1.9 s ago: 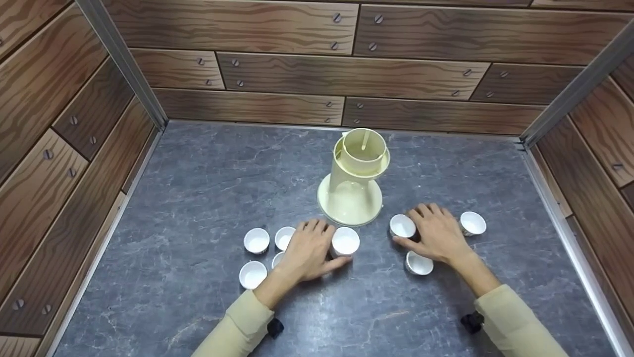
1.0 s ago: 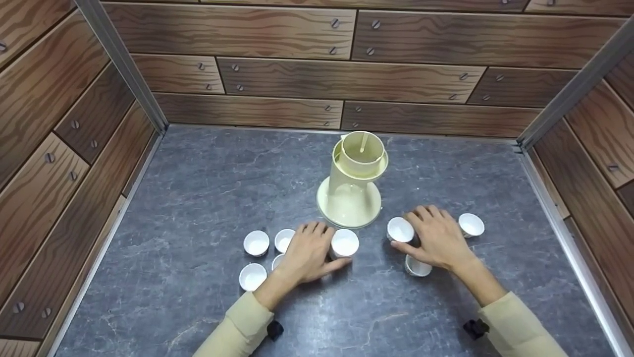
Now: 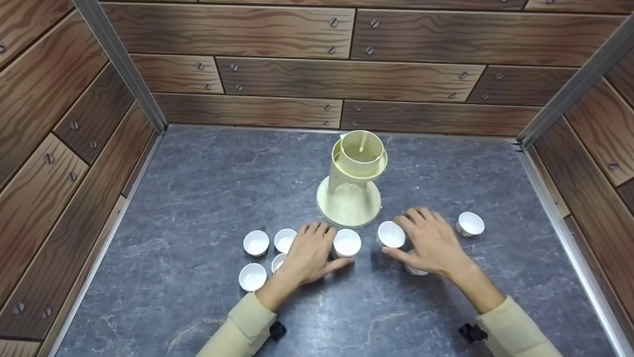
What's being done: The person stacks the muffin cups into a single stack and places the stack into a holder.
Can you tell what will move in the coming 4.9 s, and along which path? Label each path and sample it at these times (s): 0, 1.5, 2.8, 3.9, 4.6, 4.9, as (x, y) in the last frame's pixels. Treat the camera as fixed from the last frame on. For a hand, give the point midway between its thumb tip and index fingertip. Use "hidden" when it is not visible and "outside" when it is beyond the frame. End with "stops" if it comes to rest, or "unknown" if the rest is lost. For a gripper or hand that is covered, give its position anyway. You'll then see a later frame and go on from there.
white paper muffin cup: (390, 235) (376, 234) (365, 240) (361, 242) (358, 245) (357, 246)
right hand: (396, 239) (381, 239) (370, 243) (364, 244) stops

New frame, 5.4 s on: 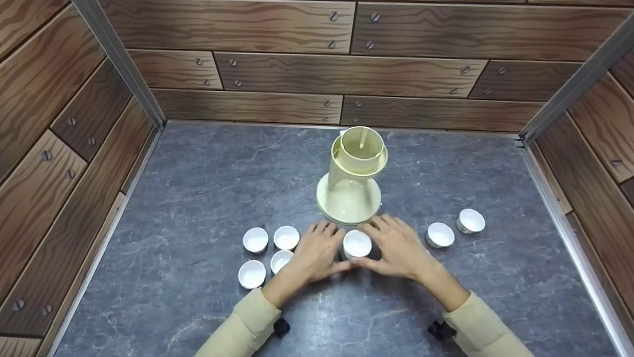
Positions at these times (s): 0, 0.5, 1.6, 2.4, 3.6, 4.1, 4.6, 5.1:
right hand: (361, 245) (361, 246) (382, 248) (406, 254) (421, 260) stops

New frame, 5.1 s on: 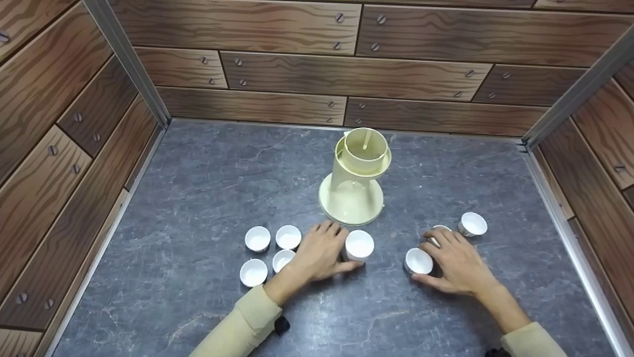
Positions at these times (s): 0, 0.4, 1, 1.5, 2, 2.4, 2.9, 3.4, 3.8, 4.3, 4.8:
white paper muffin cup: (418, 262) (416, 261) (412, 260) (409, 258) (402, 255) (396, 251) (388, 246) (380, 242) (374, 239) (368, 239) (363, 241)
right hand: (422, 264) (419, 262) (415, 263) (413, 260) (406, 257) (401, 254) (392, 249) (385, 245) (379, 242) (373, 241) (369, 243)

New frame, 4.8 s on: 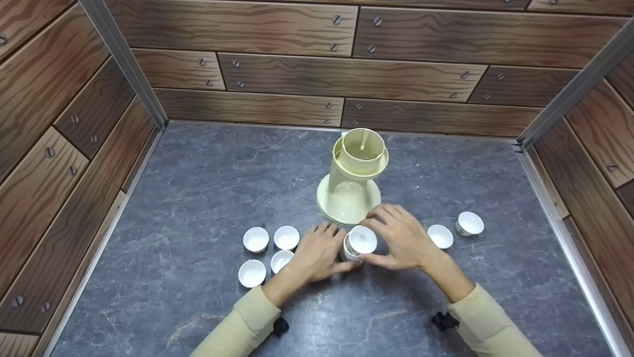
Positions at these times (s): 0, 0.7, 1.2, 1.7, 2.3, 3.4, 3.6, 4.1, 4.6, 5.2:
right hand: (367, 243) (364, 245) (363, 246) (363, 247) (363, 247) (397, 246) (403, 245) (416, 244) (426, 241) (435, 239)

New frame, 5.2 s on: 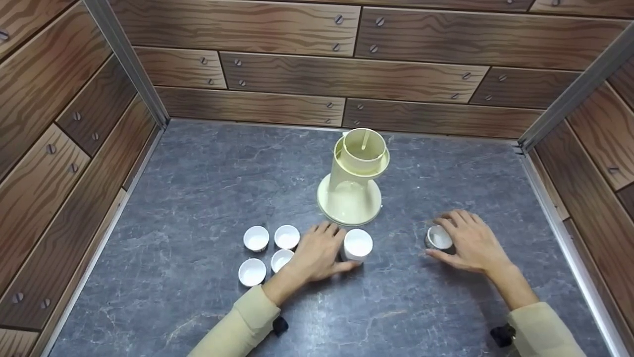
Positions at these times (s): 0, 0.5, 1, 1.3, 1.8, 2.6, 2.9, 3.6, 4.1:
white paper muffin cup: (439, 238) (439, 238) (439, 238) (440, 239) (438, 238) (434, 238) (429, 237) (419, 238) (409, 238)
right hand: (435, 240) (441, 239) (442, 239) (442, 240) (442, 240) (437, 240) (432, 241) (423, 240) (413, 241)

